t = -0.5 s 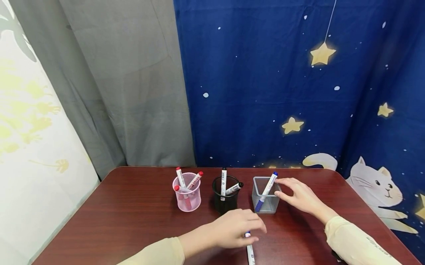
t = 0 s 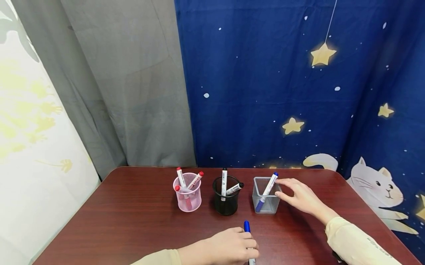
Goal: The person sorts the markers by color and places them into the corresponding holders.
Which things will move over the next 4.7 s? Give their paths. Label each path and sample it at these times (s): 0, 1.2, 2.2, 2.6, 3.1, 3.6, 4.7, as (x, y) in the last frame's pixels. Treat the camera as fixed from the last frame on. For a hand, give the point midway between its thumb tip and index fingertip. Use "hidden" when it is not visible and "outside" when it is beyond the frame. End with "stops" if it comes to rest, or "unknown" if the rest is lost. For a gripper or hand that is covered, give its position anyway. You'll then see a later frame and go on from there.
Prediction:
white marker with blue cap: (250, 244) (249, 240) (251, 245) (249, 239) (258, 246) (268, 255) (269, 210)
left hand: (249, 258) (250, 263) outside outside outside (267, 258) (269, 211)

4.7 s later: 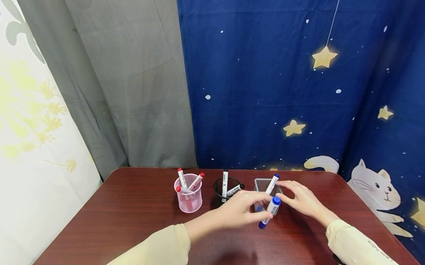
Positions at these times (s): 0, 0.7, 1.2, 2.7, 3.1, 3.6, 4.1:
white marker with blue cap: (270, 212) (273, 191) (272, 181) (265, 200) stops
left hand: (270, 212) (274, 189) (273, 178) (269, 171) (265, 180) (237, 205) (208, 206)

